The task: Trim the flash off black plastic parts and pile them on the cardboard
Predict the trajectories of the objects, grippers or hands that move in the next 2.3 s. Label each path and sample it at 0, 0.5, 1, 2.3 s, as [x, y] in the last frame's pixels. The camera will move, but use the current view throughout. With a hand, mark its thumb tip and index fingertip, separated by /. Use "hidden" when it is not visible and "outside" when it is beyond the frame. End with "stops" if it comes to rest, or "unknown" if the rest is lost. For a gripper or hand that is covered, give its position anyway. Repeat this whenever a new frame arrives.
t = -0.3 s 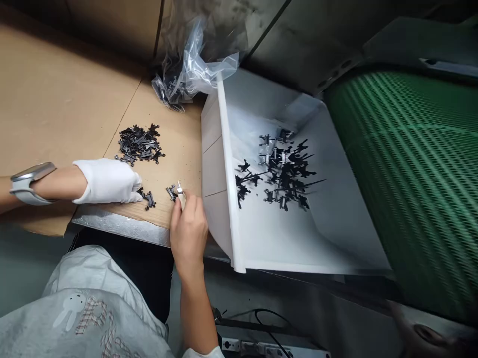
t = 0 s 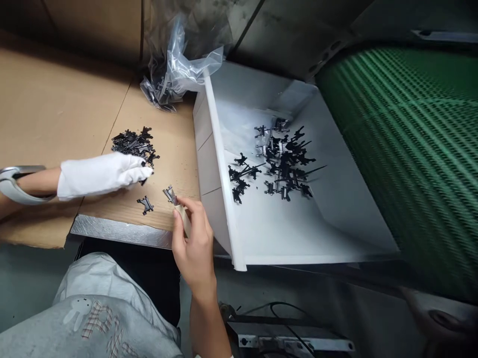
small trimming knife: [183, 217] [175, 238] [181, 248] hidden
black plastic part: [146, 172] [169, 221] [167, 228] [163, 230]
left hand: [154, 175]/[132, 185] [180, 217]/[151, 232] [181, 226]/[156, 217] unknown
right hand: [179, 211]/[170, 199] [171, 241]/[175, 220] [166, 245]/[179, 219] [164, 243]/[170, 222]

